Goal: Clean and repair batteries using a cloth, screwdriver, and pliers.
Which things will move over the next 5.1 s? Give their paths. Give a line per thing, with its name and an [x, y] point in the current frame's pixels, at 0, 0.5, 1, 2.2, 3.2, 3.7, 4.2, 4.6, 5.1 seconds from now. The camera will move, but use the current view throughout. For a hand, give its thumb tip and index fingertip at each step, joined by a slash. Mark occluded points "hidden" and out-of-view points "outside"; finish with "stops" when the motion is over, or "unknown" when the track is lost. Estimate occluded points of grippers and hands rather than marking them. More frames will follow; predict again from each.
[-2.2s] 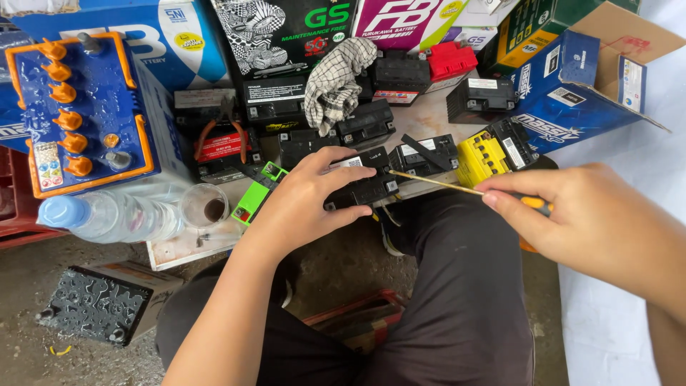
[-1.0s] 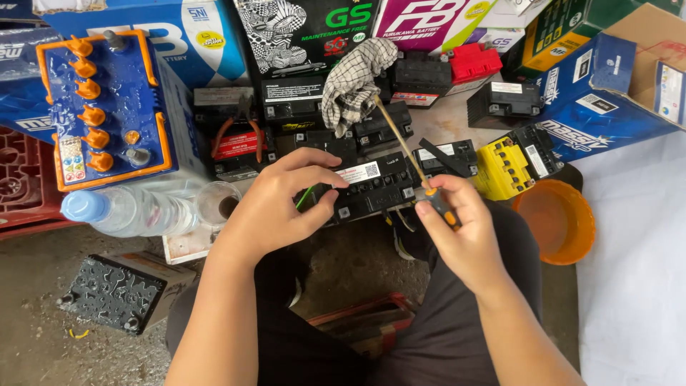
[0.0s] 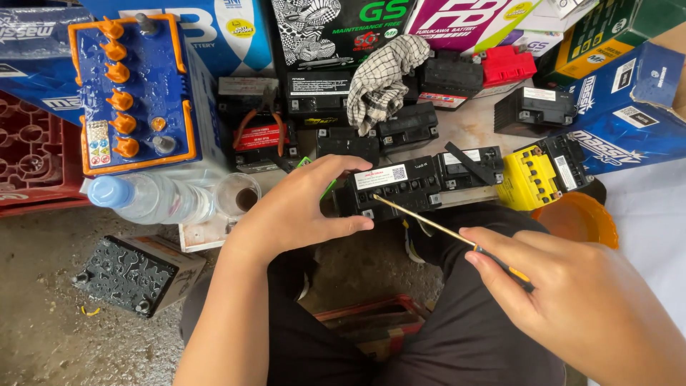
screwdriver with black and orange handle: [456, 237] [452, 228] [454, 237] [426, 256] [409, 241] [421, 234] [425, 229] [430, 218] [481, 141]
left hand: [367, 226]/[368, 170] [366, 224]/[368, 169] [368, 224]/[370, 167] [369, 222]/[376, 193] [338, 189]/[342, 186] [290, 213]/[310, 185] [290, 214]/[306, 182] [287, 214]/[306, 183] [300, 170]/[306, 149]
right hand: [480, 264]/[467, 230] [477, 249]/[462, 233] [477, 264]/[461, 243] [441, 291]/[437, 266] [433, 272]/[428, 250] [443, 264]/[440, 245] [442, 258]/[440, 239] [446, 249]/[446, 231] [488, 181]/[488, 153]

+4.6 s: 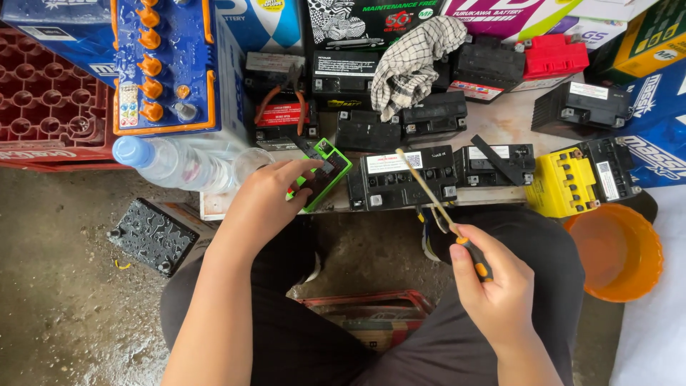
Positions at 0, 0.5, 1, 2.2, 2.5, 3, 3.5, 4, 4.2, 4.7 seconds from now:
screwdriver with black and orange handle: [443, 212] [508, 136] [394, 107] [400, 112] stops
left hand: [299, 194]/[321, 165] [315, 150]/[322, 129] [314, 105]/[320, 83] [347, 121]/[359, 107] [350, 121]/[359, 109] [353, 124]/[362, 112] stops
right hand: [457, 246]/[459, 228] [511, 179]/[516, 149] [421, 117]/[413, 100] [421, 248]/[424, 234] [425, 235]/[432, 219] [419, 222]/[430, 195] [431, 207]/[440, 192] [437, 190]/[441, 194] [441, 199]/[445, 199] [481, 136]/[477, 146]

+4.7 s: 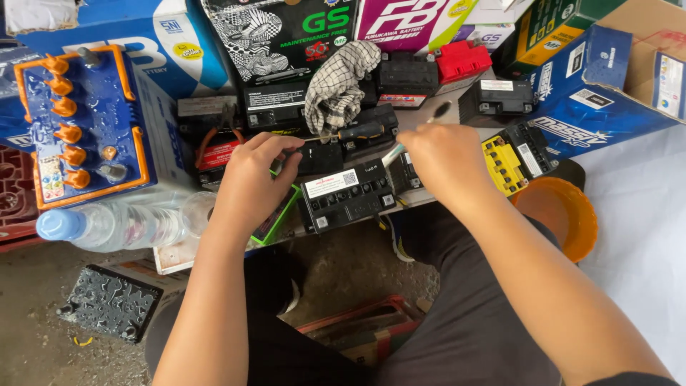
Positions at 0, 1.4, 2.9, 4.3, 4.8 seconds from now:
yellow and gray pliers: hidden hidden [385, 122] [368, 182] [366, 185]
old toothbrush: [415, 135] [398, 147] stops
left hand: [297, 159]/[302, 146] [305, 155]/[309, 144] [279, 142]/[283, 129] [324, 191]/[332, 178] [323, 192]/[332, 179]
right hand: [415, 143]/[414, 153] [374, 214]/[382, 211] [400, 134]/[390, 117] [371, 219]/[408, 111] [372, 216]/[407, 126]

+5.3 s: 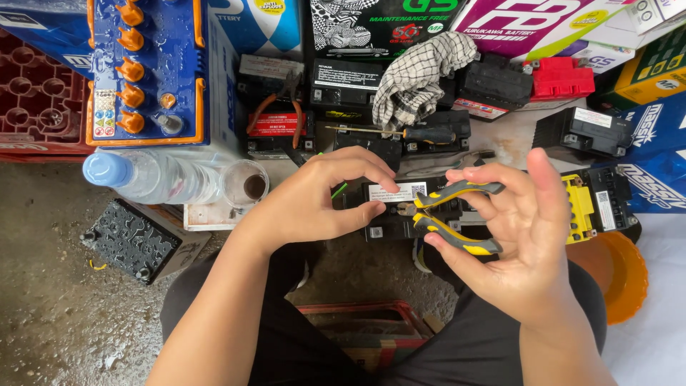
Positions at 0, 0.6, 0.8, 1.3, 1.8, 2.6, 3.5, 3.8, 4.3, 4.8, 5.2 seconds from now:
yellow and gray pliers: [444, 214] [440, 212] [444, 206] [446, 202] [441, 208] [445, 205] [458, 194] [468, 193] [463, 203] [454, 218] [446, 229]
left hand: [380, 207]/[396, 194] [380, 207]/[395, 194] [381, 206]/[396, 195] [379, 204]/[396, 195] [381, 207]/[396, 198] [323, 185]/[332, 183] [308, 198]/[315, 192] [311, 194]/[313, 194] [354, 187]/[364, 179] [375, 203]/[385, 196] [373, 204]/[385, 199]
right hand: [436, 244]/[537, 158] [436, 240]/[514, 155] [441, 232]/[515, 148] [447, 226]/[531, 137] [438, 238]/[503, 157] [438, 235]/[503, 154] [450, 222]/[522, 144] [456, 221]/[561, 133] [449, 237]/[527, 140] [440, 252]/[491, 175] [434, 260]/[488, 220]

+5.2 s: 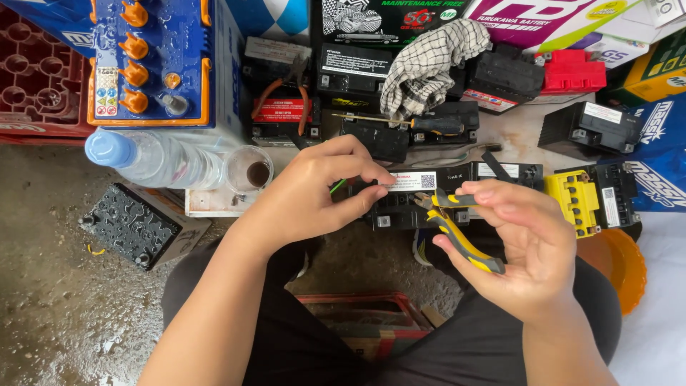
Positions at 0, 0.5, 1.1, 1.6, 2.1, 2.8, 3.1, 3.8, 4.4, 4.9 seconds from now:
yellow and gray pliers: [453, 218] [453, 220] [448, 229] [447, 221] [434, 217] [438, 196] [447, 193] [512, 177] [487, 179] [485, 180]
left hand: [380, 190]/[392, 186] [385, 189]/[400, 185] [391, 194]/[404, 186] [400, 194]/[408, 186] [386, 187]/[381, 182] [287, 191]/[315, 152] [284, 192]/[314, 154] [293, 188]/[319, 166] [296, 188]/[317, 169] [294, 190]/[318, 173]
right hand: [439, 249]/[497, 208] [433, 245]/[501, 229] [420, 246]/[487, 262] [421, 239]/[495, 248] [400, 239]/[481, 246] [407, 216]/[492, 213] [418, 214]/[509, 212] [483, 191]/[619, 134] [461, 205]/[577, 138] [460, 205]/[572, 139]

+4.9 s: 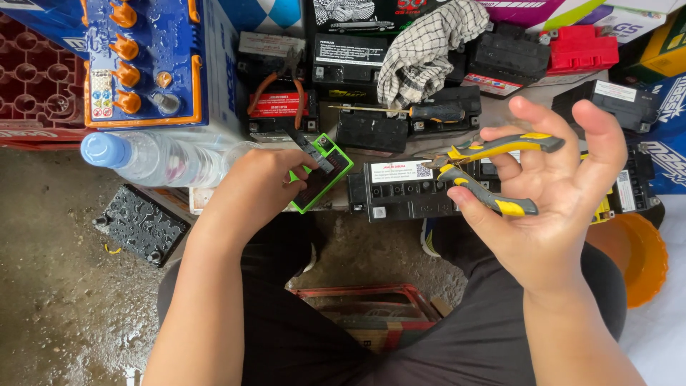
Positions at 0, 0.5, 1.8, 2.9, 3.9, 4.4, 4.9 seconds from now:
yellow and gray pliers: [482, 167] [485, 168] [479, 191] [488, 189] [464, 169] [471, 170] [481, 167]
left hand: [293, 186]/[316, 167] [293, 179]/[315, 159] [401, 196]/[409, 178] [423, 197]/[425, 190] [302, 189]/[311, 184] [297, 177]/[307, 172] [299, 173]/[309, 171]
right hand: [458, 195]/[572, 120] [462, 194]/[575, 120] [462, 226]/[513, 150] [467, 219]/[529, 159] [447, 194]/[519, 136] [449, 197]/[526, 139] [457, 194]/[536, 136]

